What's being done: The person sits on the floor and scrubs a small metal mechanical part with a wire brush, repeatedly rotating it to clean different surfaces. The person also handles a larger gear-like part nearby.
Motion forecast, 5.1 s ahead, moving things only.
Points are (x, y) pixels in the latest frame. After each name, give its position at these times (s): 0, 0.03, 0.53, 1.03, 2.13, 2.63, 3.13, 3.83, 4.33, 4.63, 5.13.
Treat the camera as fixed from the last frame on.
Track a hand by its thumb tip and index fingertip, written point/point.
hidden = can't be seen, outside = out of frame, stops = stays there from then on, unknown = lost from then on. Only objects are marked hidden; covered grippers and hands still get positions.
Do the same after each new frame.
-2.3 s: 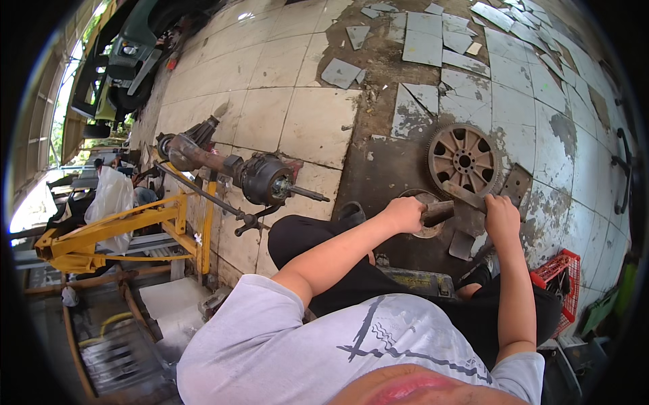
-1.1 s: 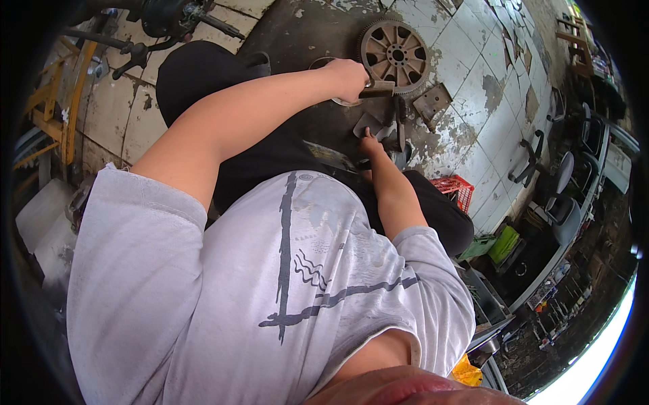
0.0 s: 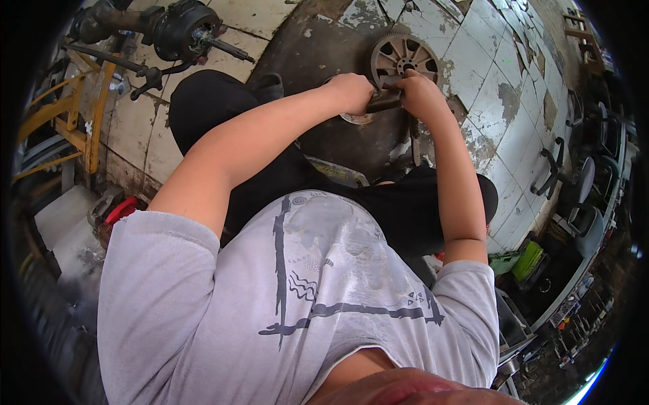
rusty metal bracket with bolt: (383, 100) (382, 101) (356, 88) (366, 69) (380, 92) (448, 77) (437, 83) (398, 86) (362, 87) (357, 77) (369, 20)
piece of sandpaper: (393, 83) (393, 84) (369, 90) hidden hidden hidden hidden hidden (387, 108) (384, 105) (427, 71)
round metal can: (355, 109) (355, 109) (355, 109) (355, 109) (353, 150) (347, 148) (348, 121) (349, 105) (364, 123) stops
left hand: (357, 106)/(356, 103) (357, 107)/(356, 103) (343, 96)/(335, 83) (351, 76)/(356, 68) (333, 133)/(328, 120) (341, 137)/(330, 132) (331, 116)/(322, 112) (333, 84)/(321, 93) (356, 59)/(356, 59) (352, 55)/(350, 38) (361, 17)/outside
right hand: (406, 97)/(391, 84) (407, 96)/(393, 85) (373, 104)/(361, 81) (386, 85)/(380, 75) (395, 105)/(394, 94) (459, 98)/(460, 85) (451, 101)/(447, 86) (416, 99)/(411, 84) (375, 141)/(373, 136) (377, 146)/(376, 143) (408, 106)/(410, 102)

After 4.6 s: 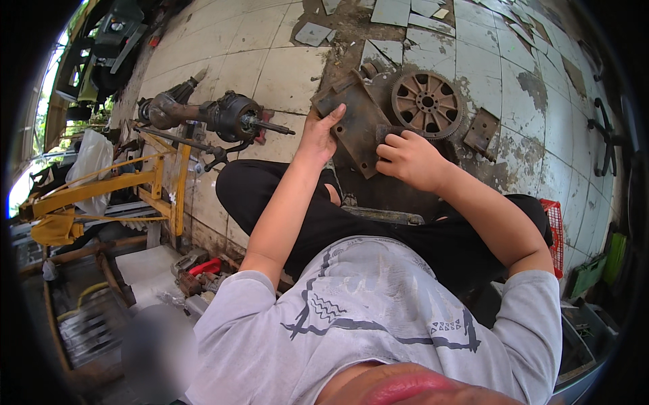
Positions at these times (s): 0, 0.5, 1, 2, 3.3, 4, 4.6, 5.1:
rusty metal bracket with bolt: (355, 119) (338, 73) (322, 73) (370, 129) (409, 142) (399, 146) stops
piece of sandpaper: (387, 135) (394, 88) (409, 53) (407, 100) (436, 127) (405, 157) (402, 158) (409, 153)
left hand: (342, 104)/(343, 92) (330, 73)/(318, 56) (317, 79)/(297, 61) (365, 130)/(363, 117) (403, 153)/(401, 136) (388, 156)/(388, 151) (387, 159)/(387, 149) (383, 157)/(388, 147)
right hand: (394, 172)/(391, 169) (400, 126)/(399, 122) (399, 47)/(397, 51) (400, 101)/(399, 100) (430, 136)/(431, 129) (409, 176)/(401, 154) (407, 167)/(396, 150) (417, 165)/(403, 149)

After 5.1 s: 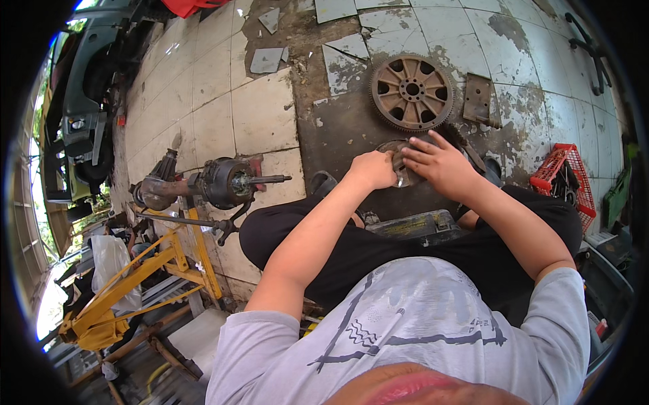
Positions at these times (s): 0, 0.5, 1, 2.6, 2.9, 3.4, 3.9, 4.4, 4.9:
piece of sandpaper: (414, 164) (407, 167) (414, 153) (429, 143) (425, 145) (417, 164) (424, 145) (424, 148) (413, 171)
right hand: (426, 174)/(406, 162) (416, 185)/(406, 164) (427, 165)/(412, 146) (435, 151)/(424, 130) (433, 156)/(421, 137) (430, 169)/(416, 154) (431, 158)/(419, 140) (434, 159)/(423, 140) (425, 171)/(410, 151)

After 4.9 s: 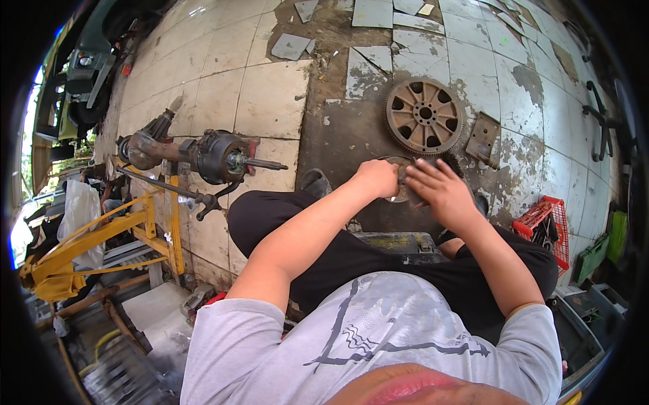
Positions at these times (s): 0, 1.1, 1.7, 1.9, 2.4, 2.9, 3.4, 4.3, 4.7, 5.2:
rusty metal bracket with bolt: (403, 175) (413, 166) (407, 165) (410, 167) (411, 168) (406, 173) (414, 174) (415, 178) (407, 177) (416, 178)
piece of sandpaper: (415, 189) (451, 146) (424, 164) (437, 159) (427, 164) (417, 180) (432, 160) (432, 164) (420, 183) (439, 168)
right hand: (426, 192)/(417, 170) (455, 162)/(449, 138) (438, 181)/(423, 160) (443, 173)/(432, 148) (432, 181)/(425, 158) (431, 185)/(418, 164) (446, 175)/(430, 159) (444, 179)/(429, 162) (444, 181)/(426, 165) (449, 177)/(434, 163)

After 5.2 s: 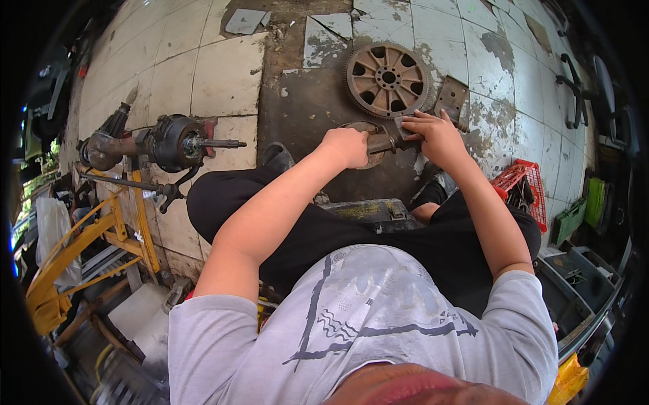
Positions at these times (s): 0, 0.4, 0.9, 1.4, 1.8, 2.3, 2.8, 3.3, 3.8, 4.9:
piece of sandpaper: (406, 131) (397, 140) (405, 132) (386, 140) (400, 140) (392, 134) (411, 133) (394, 142) (397, 134) (400, 136)

